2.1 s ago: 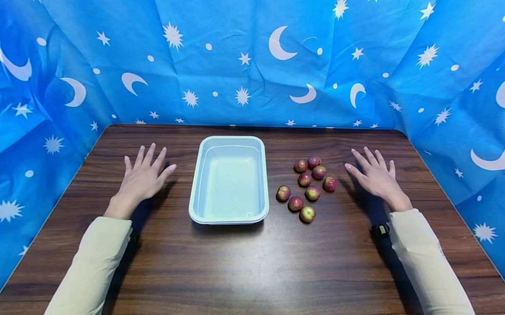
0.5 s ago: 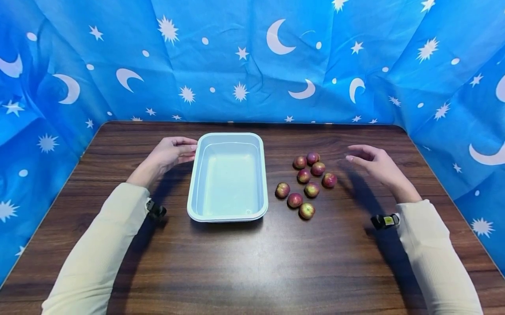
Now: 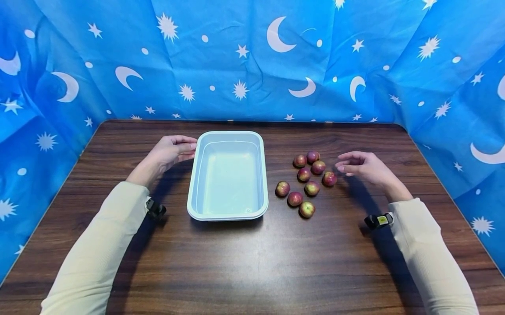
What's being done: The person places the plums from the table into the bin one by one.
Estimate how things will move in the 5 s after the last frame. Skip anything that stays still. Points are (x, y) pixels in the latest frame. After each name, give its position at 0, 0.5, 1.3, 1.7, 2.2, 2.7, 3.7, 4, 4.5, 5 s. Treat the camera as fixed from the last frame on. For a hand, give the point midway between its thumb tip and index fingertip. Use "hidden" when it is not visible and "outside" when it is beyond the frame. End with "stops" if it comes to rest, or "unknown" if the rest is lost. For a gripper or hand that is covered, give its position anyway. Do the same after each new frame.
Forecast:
red-yellow plum: (330, 179) (329, 179) (332, 171) (334, 158) (324, 140) (300, 132) (245, 145) (250, 174) stops
right hand: (337, 162) (329, 172) (333, 164) (335, 151) (324, 133) (299, 125) (242, 138) (241, 139) (251, 135) (270, 130)

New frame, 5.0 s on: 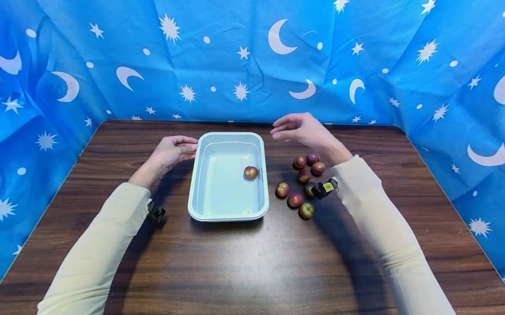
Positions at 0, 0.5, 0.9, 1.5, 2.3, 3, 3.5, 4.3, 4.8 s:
red-yellow plum: (318, 169) (318, 169) (318, 169) (318, 169) (318, 169) (317, 169) (318, 169) (323, 166) (326, 157)
right hand: (271, 131) (299, 129) (320, 136) (325, 154) (322, 161) (319, 163) (319, 163) (325, 160) (327, 151)

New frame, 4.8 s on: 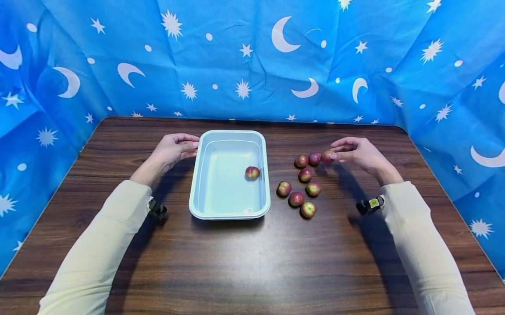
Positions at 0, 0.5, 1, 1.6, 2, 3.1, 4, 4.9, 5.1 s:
red-yellow plum: (328, 157) (323, 144) (312, 133) (298, 130) (285, 130) (246, 146) (233, 199) stops
right hand: (329, 150) (325, 138) (313, 127) (298, 123) (284, 123) (244, 140) (247, 138) (269, 133) (278, 130)

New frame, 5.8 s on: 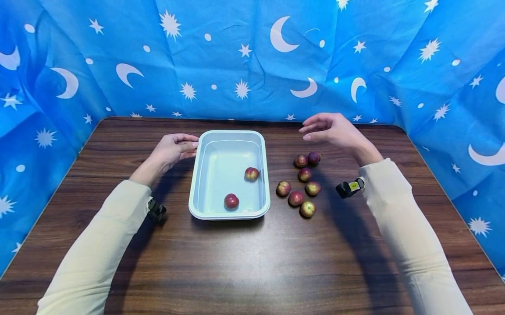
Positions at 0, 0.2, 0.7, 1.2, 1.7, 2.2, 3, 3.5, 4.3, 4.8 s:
purple-red plum: (314, 158) (314, 158) (314, 158) (314, 158) (314, 158) (313, 158) (314, 159) (314, 158) (317, 151) (318, 145)
right hand: (302, 131) (307, 132) (314, 138) (317, 146) (316, 151) (314, 153) (315, 153) (315, 152) (317, 145) (318, 140)

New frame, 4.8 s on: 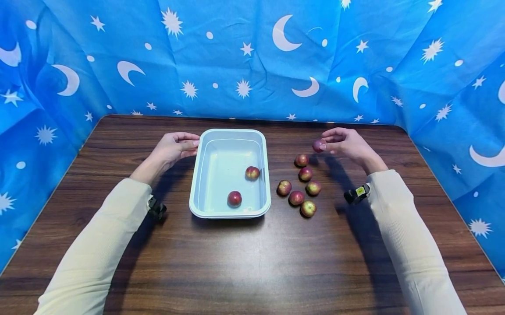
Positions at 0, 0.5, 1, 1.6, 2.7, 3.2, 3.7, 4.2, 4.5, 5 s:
purple-red plum: (320, 145) (317, 139) (310, 131) (298, 128) (258, 134) (210, 206) stops
right hand: (319, 140) (316, 133) (309, 126) (297, 122) (256, 127) (248, 135) (254, 133) (267, 129) (275, 127) (290, 127)

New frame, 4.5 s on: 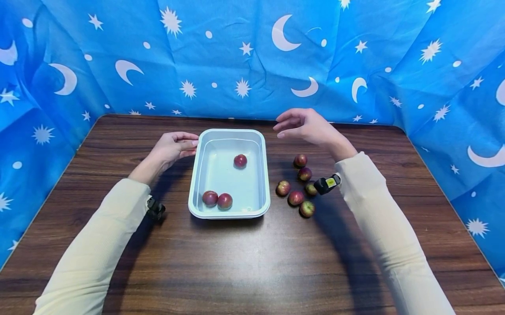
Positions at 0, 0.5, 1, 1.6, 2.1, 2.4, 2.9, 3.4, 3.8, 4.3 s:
right hand: (275, 127) (289, 127) (300, 132) (307, 144) (312, 153) (316, 161) (318, 173) (316, 180) stops

